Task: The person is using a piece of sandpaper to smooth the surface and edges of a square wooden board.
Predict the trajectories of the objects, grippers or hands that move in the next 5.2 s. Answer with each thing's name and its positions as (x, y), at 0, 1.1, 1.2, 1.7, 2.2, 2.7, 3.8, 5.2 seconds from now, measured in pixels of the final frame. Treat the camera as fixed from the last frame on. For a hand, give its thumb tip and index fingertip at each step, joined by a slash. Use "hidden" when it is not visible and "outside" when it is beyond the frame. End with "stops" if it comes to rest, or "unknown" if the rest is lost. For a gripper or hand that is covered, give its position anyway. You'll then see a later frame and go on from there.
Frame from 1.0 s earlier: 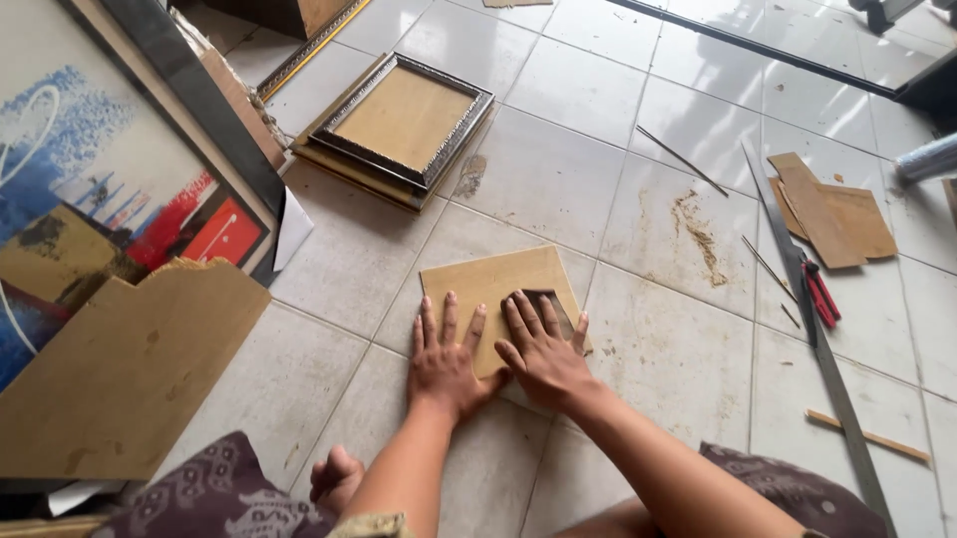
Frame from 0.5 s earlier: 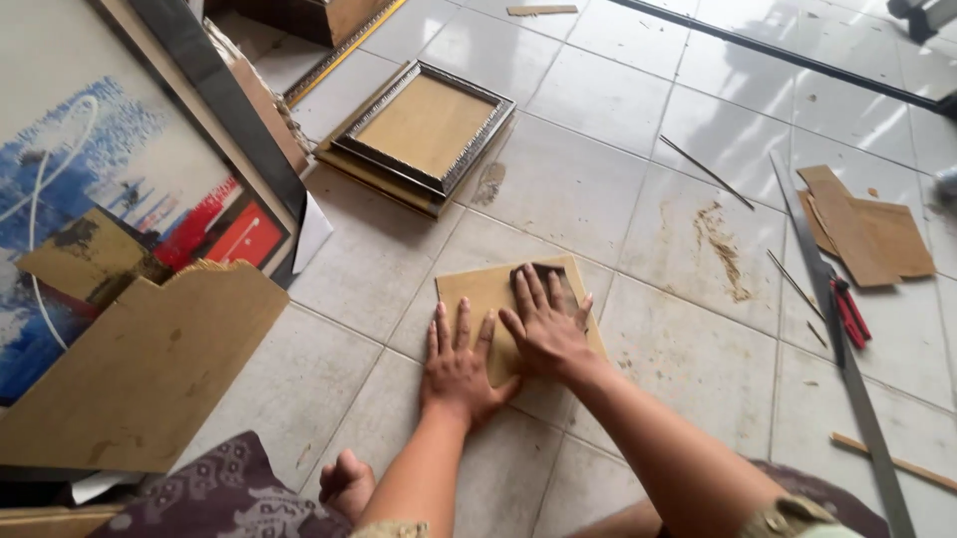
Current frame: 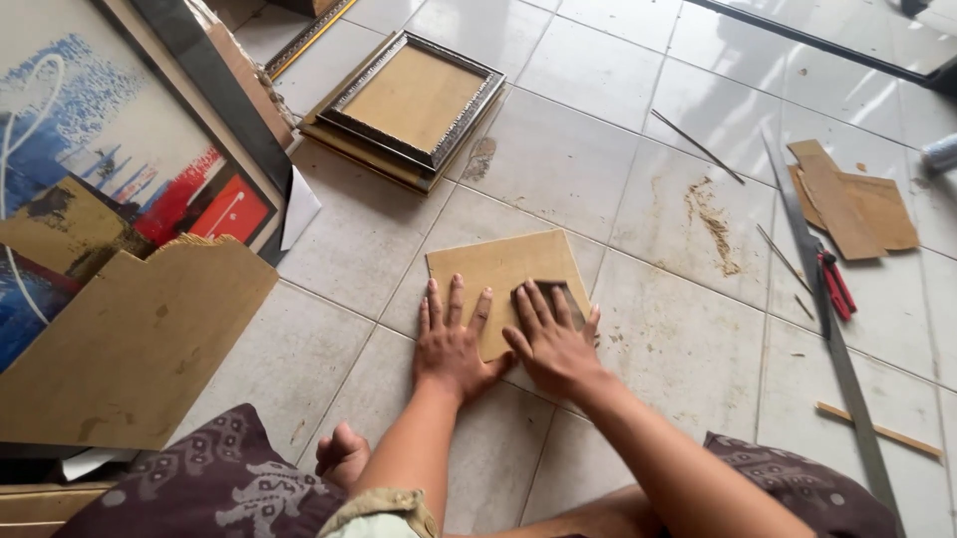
dark piece of sandpaper: (550, 303) (557, 237) (558, 214) (572, 342) (557, 227) (558, 336) (558, 326) (674, 353)
square tan wooden board: (507, 291) (511, 298) (512, 293) (513, 298) (516, 299) (511, 303) (510, 297) (507, 329)
left hand: (514, 356)/(485, 292) (520, 352)/(490, 292) (521, 350)/(490, 291) (525, 355)/(495, 297) (527, 354)/(498, 296) (520, 361)/(487, 294) (513, 357)/(471, 287) (554, 446)/(570, 386)
right hand: (503, 325)/(519, 293) (521, 251)/(538, 222) (520, 228)/(538, 203) (523, 373)/(542, 328) (519, 244)/(539, 215) (513, 362)/(536, 319) (513, 348)/(532, 311) (633, 391)/(647, 361)

